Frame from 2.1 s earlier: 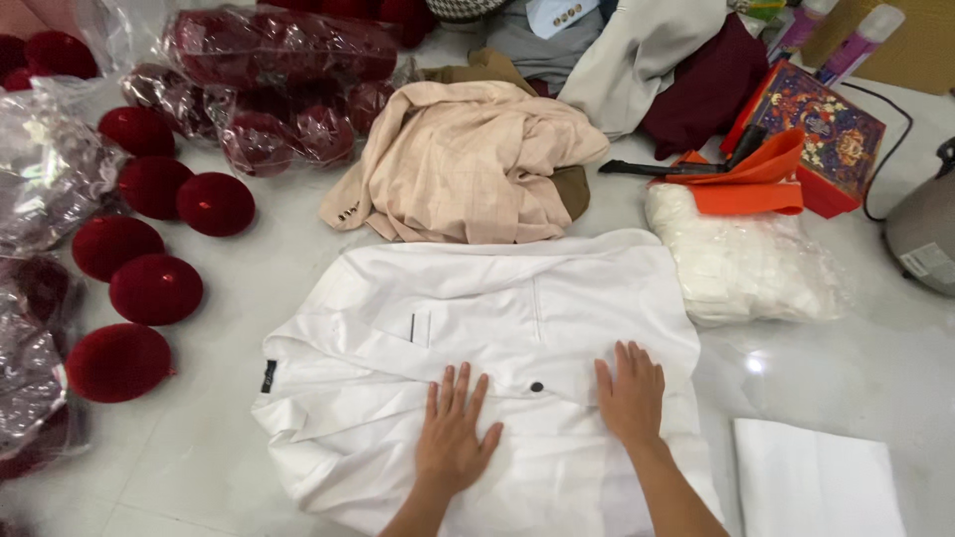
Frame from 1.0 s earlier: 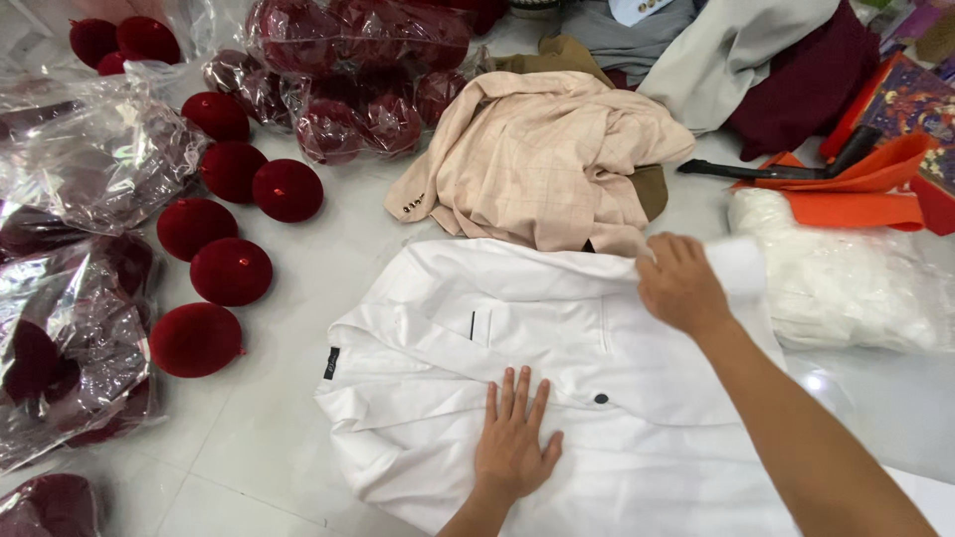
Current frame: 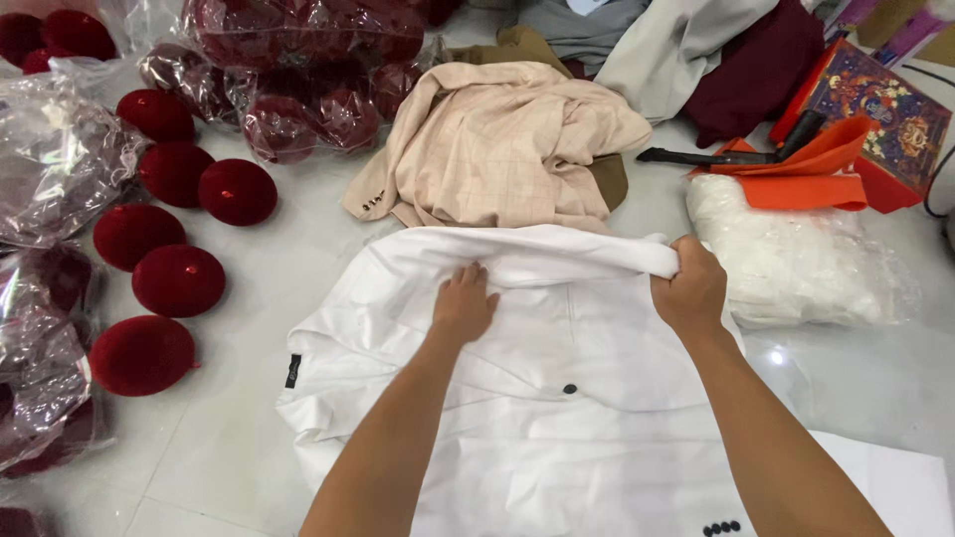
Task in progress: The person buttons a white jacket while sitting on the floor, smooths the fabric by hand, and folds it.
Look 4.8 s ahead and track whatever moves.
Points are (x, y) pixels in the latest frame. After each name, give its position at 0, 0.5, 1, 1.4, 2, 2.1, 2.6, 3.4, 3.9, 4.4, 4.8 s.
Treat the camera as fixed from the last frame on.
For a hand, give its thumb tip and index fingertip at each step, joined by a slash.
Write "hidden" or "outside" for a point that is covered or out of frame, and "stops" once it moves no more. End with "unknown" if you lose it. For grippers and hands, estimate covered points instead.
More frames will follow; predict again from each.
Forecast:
left hand: (499, 295)/(484, 269) (425, 242)/(426, 252) (418, 245)/(408, 245) (407, 284)/(405, 286) (408, 270)/(379, 244) (420, 270)/(405, 248) (450, 305)/(442, 270) (480, 306)/(461, 275) (476, 304)/(453, 274) (457, 269)/(452, 246) (460, 239)/(458, 233)
right hand: (666, 257)/(672, 259) (685, 274)/(694, 274) (701, 295)/(705, 295) (694, 342)/(695, 338) (666, 356)/(677, 303) (653, 353)/(666, 306) (628, 346)/(646, 314) (606, 326)/(629, 304) (531, 298)/(558, 277) (654, 326)/(670, 330) (686, 340)/(701, 338)

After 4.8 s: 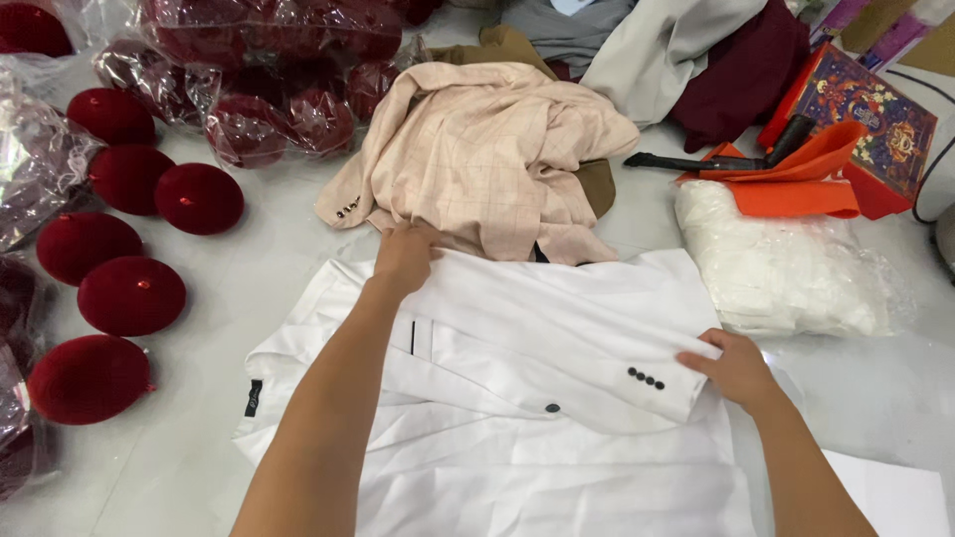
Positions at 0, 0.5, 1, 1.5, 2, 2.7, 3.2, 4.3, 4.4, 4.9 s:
left hand: (441, 255)/(439, 248) (398, 280)/(376, 261) (396, 283)/(371, 263) (418, 299)/(416, 271) (527, 315)/(507, 278) (455, 288)/(411, 264) (522, 331)/(502, 293) (432, 335)/(402, 308) (467, 385)/(438, 348) (508, 419)/(476, 379)
right hand: (678, 358)/(693, 355) (673, 382)/(689, 391) (669, 362)/(707, 331) (639, 349)/(665, 321) (537, 325)/(561, 292) (616, 340)/(651, 313) (622, 342)/(656, 317) (619, 348)/(648, 327) (622, 348)/(650, 322) (573, 377)/(587, 345)

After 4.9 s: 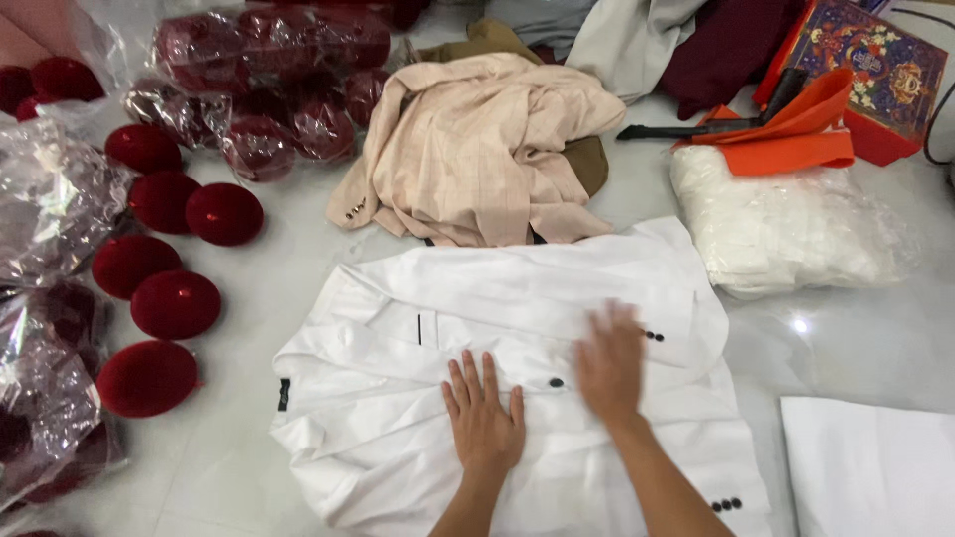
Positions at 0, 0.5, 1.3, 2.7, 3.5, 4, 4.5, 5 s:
left hand: (517, 386)/(485, 351) (519, 405)/(491, 360) (541, 398)/(537, 400) (579, 425)/(557, 371) (589, 431)/(560, 372) (592, 415)/(571, 403) (550, 453)/(531, 437) (427, 483)/(406, 472)
right hand: (576, 343)/(587, 312) (571, 383)/(579, 339) (555, 413)/(561, 359) (583, 398)/(603, 353) (633, 388)/(650, 339) (727, 452)/(734, 428) (703, 384)/(713, 387) (696, 376)/(713, 372)

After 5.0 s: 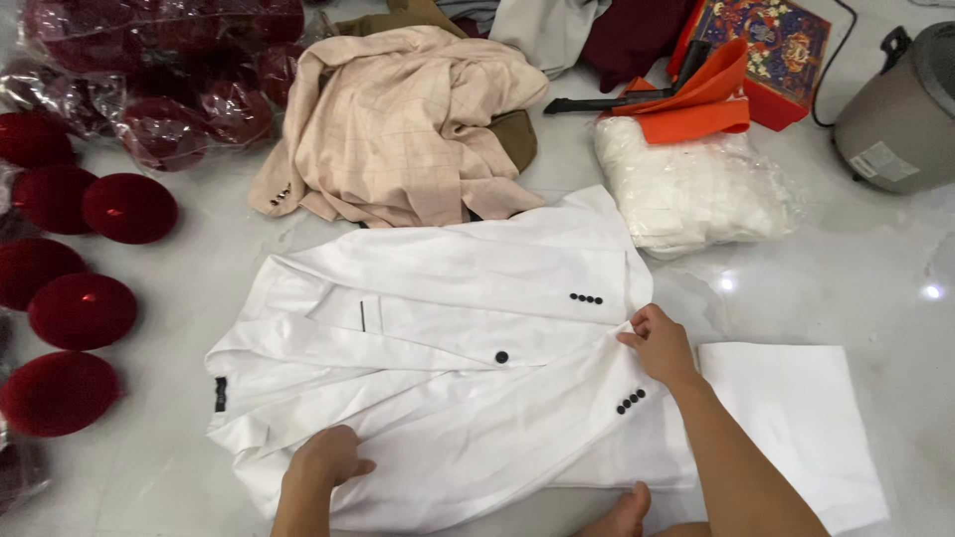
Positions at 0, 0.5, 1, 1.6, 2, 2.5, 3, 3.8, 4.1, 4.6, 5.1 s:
left hand: (376, 468)/(354, 460) (373, 417)/(363, 414) (444, 406)/(402, 364) (347, 297)/(314, 272) (344, 298)/(316, 273) (341, 298)/(314, 273) (341, 297)/(314, 273) (482, 407)/(453, 373) (461, 432)/(435, 399) (464, 475)/(436, 431) (471, 482)/(442, 441)
right hand: (622, 336)/(636, 331) (606, 298)/(625, 290) (555, 346)/(572, 303) (535, 347)/(550, 304) (539, 348)/(551, 306) (549, 344)/(566, 302) (556, 341)/(577, 300) (508, 399)/(541, 357) (506, 414)/(530, 373) (511, 438)/(532, 395) (518, 440)/(541, 401)

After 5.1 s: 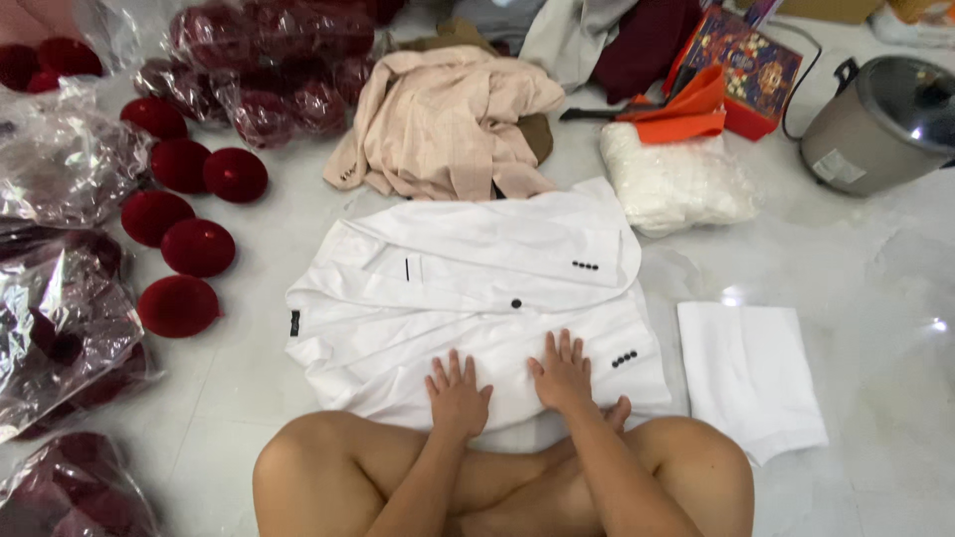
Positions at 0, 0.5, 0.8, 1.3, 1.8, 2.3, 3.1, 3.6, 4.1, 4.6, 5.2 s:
left hand: (491, 385)/(468, 357) (492, 391)/(466, 360) (495, 396)/(465, 360) (499, 390)/(471, 356) (504, 397)/(482, 354) (500, 390)/(480, 353) (489, 381)/(481, 355) (502, 395)/(488, 353) (490, 373)/(463, 348) (475, 375)/(445, 349) (369, 371)/(367, 378)
right hand: (529, 355)/(548, 331) (520, 362)/(546, 331) (521, 362)/(546, 331) (517, 359)/(539, 331) (529, 348)/(558, 322) (531, 351)/(557, 325) (489, 369)/(502, 336) (497, 363)/(511, 331) (557, 337)/(593, 330) (625, 301)/(635, 301) (616, 300)/(619, 292)

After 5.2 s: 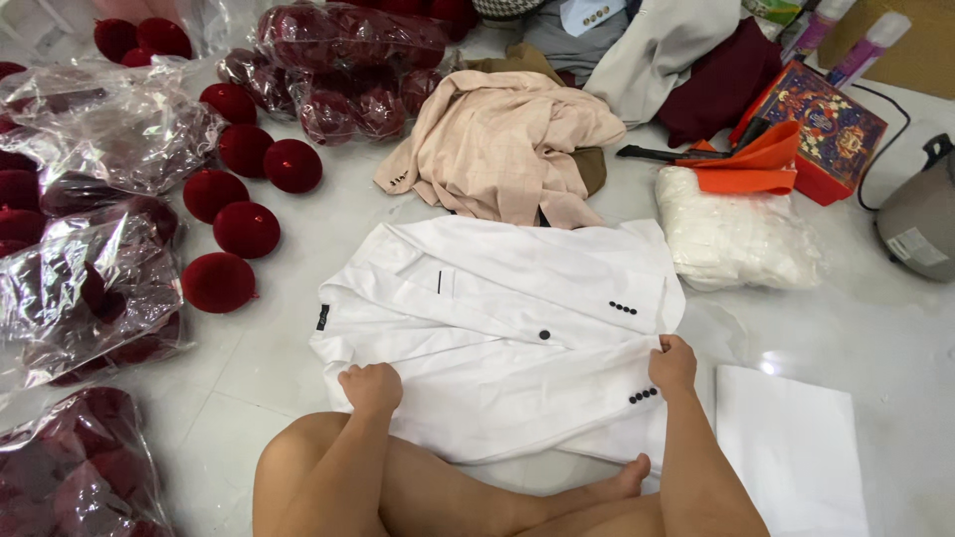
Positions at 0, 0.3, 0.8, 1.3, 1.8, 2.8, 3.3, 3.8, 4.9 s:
left hand: (387, 381)/(383, 388) (428, 369)/(424, 358) (498, 390)/(482, 354) (492, 377)/(479, 364) (371, 372)/(332, 363) (389, 371)/(374, 367) (364, 362)/(340, 371) (346, 401)/(338, 390) (327, 417)/(326, 394)
right hand: (652, 352)/(655, 344) (618, 340)/(644, 323) (555, 361)/(577, 332) (558, 361)/(581, 333) (636, 402)/(704, 419) (637, 399)/(677, 411) (656, 406)/(698, 406) (647, 433)/(690, 423) (664, 412)/(693, 402)

